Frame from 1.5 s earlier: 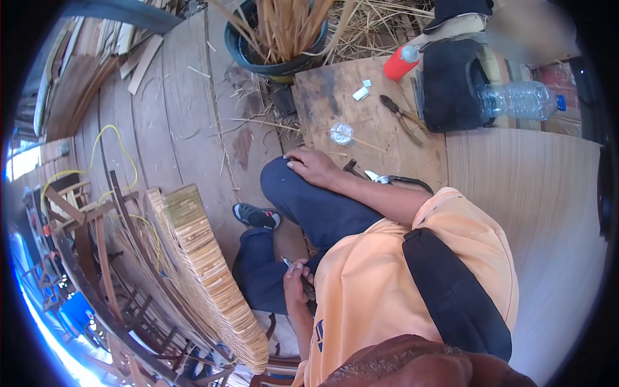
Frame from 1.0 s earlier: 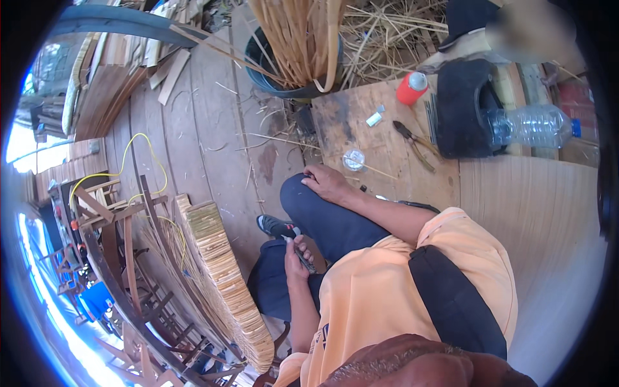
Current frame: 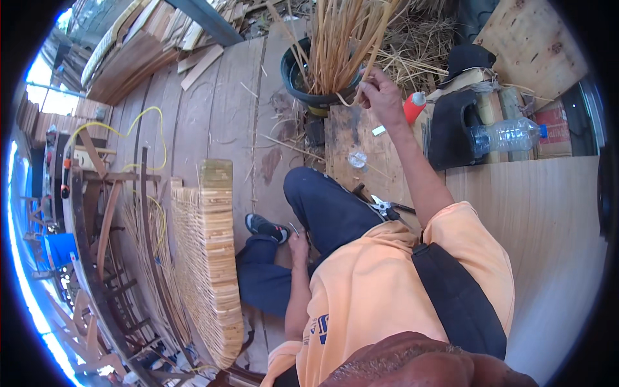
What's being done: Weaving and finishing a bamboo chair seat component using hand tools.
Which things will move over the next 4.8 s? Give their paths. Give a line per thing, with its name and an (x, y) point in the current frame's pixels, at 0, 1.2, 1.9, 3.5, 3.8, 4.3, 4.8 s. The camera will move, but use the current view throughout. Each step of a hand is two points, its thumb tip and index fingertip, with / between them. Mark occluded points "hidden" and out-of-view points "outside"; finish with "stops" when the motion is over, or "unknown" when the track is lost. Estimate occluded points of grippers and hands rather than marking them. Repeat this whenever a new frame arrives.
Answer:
small knife with dark handle: (295, 230) hidden (358, 240) hidden (179, 343) (247, 313) (246, 349)
long thin bamboo strip: (372, 56) (429, 74) (377, 156) (99, 239) (176, 268) (220, 283) (218, 313)
left hand: (302, 228)/(306, 234) (410, 202)/(407, 184) (361, 247)/(363, 237) unknown
right hand: (363, 84)/(360, 74) (416, 85)/(399, 90) (384, 52)/(368, 54) (253, 128)/(240, 120) (264, 113)/(270, 114) (225, 179)/(211, 176) (248, 193)/(248, 184)

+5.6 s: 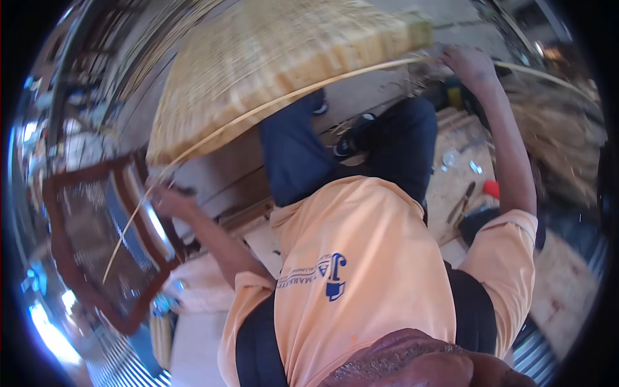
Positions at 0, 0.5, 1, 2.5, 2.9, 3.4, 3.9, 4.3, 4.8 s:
small knife with dark handle: (174, 189) hidden hidden (267, 59) (269, 57) stops
long thin bamboo strip: (300, 93) outside outside outside (446, 12) (439, 10) (431, 14) (435, 16) (449, 24)
left hand: (152, 182)/(156, 178) (60, 113)/(71, 111) (86, 29)/(93, 29) (245, 18)/(256, 17) (252, 16)/(260, 16) (253, 16)/(262, 17) stops

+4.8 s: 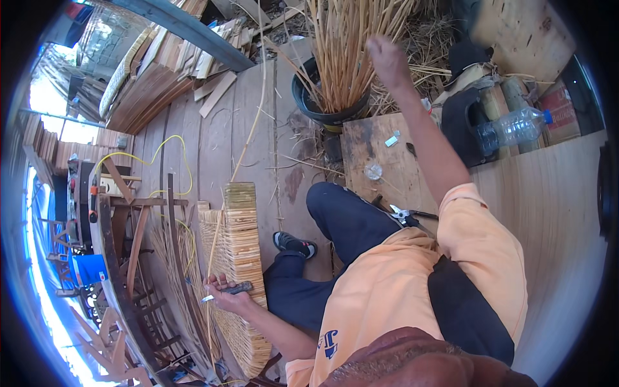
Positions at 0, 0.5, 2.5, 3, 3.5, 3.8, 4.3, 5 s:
small knife with dark handle: (232, 289) (232, 291) (262, 277) hidden hidden hidden hidden hidden
long thin bamboo strip: (246, 147) (242, 156) (290, 209) (343, 215) (330, 228) (324, 232) (338, 257) (338, 250)
long flat bamboo strip: hidden (356, 12) (261, 170) (266, 239) (249, 237) (251, 236) (270, 228) (273, 242)
left hand: (204, 286)/(208, 280) (205, 286)/(208, 279) (272, 271)/(277, 263) (263, 345)/(267, 349) (282, 356)/(287, 361) (288, 355)/(294, 359) outside outside
right hand: (367, 42)/(368, 44) (357, 5)/(352, 2) outside (270, 14)/(266, 14) (229, 24)/(226, 24) (216, 36)/(215, 34) (235, 68)/(233, 62) (238, 75)/(235, 71)

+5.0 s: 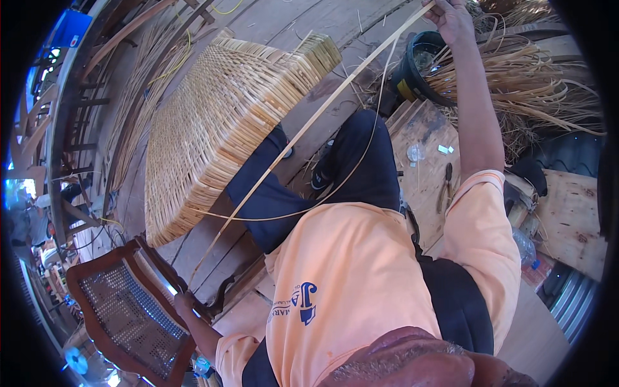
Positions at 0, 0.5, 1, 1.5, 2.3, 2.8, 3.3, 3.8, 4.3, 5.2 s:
small knife with dark handle: hidden (196, 333) (200, 134) (106, 252) (187, 252) (190, 260) (241, 220) (184, 254) (209, 234) (355, 167)
long flat bamboo strip: (309, 124) (305, 98) (232, 220) (179, 142) (234, 164) (236, 170) (242, 186) (214, 178) (246, 167) (397, 153)
left hand: (189, 291)/(188, 300) (172, 296)/(167, 301) (217, 141)/(222, 125) (69, 260)/(69, 251) (163, 249)/(165, 247) (167, 258)/(170, 256) (215, 205)/(218, 200) (160, 243)/(165, 242) (183, 223)/(182, 217) (363, 177)/(363, 175)

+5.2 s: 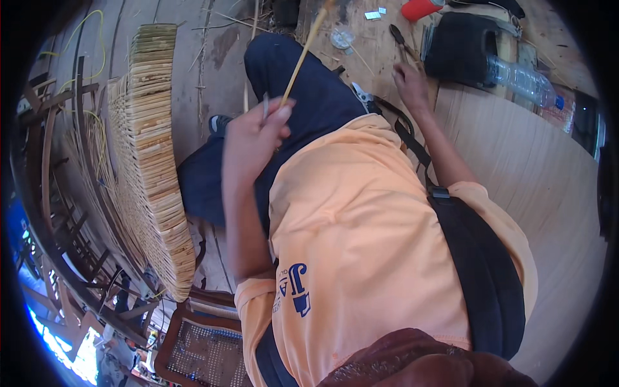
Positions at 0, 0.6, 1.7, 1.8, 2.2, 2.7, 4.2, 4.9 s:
small knife with dark handle: (266, 108) (268, 96) (281, 101) (279, 104) (283, 104) (282, 106) hidden outside
long flat bamboo strip: (302, 56) (316, 61) (313, 48) (311, 50) (319, 52) (320, 53) (268, 43) outside
black-handled pruning shears: (364, 97) (389, 93) (371, 98) stops
left hand: (281, 112)/(285, 107) (287, 98)/(290, 94) (299, 101)/(300, 100) (298, 104)/(298, 103) (301, 105)/(300, 103) (298, 106)/(300, 105) (272, 99)/(272, 100) unknown
right hand: (393, 74)/(395, 66) (394, 114)/(384, 103) outside outside outside outside outside outside

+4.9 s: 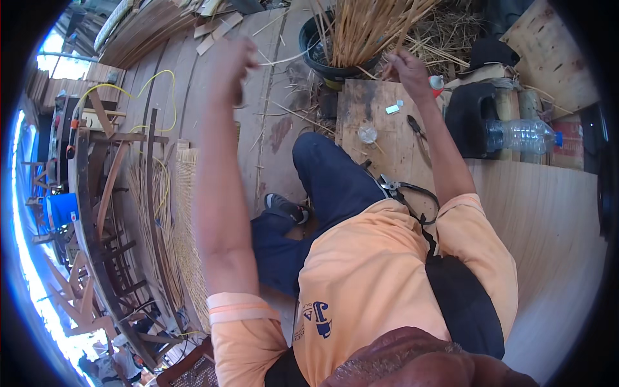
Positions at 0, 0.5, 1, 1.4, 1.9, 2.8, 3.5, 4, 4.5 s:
small knife with dark handle: (238, 92) (378, 140) hidden hidden hidden hidden hidden hidden (135, 137)
long flat bamboo strip: (285, 60) hidden hidden hidden hidden (232, 98) stops
wide tan bamboo strip: (400, 41) (405, 64) (266, 173) (239, 182) (235, 194) (274, 179) (289, 164) hidden hidden
left hand: (248, 37)/(253, 47) (388, 148)/(389, 141) (224, 313)/(225, 315) (222, 304)/(226, 312) (221, 311)/(226, 319) (267, 252)/(269, 260) (251, 344)/(255, 351) (162, 300)/(160, 303) (79, 92)/(99, 73)
right hand: (391, 55)/(386, 57) outside outside outside outside (274, 141)/(270, 138) (312, 50)/(304, 54) unknown

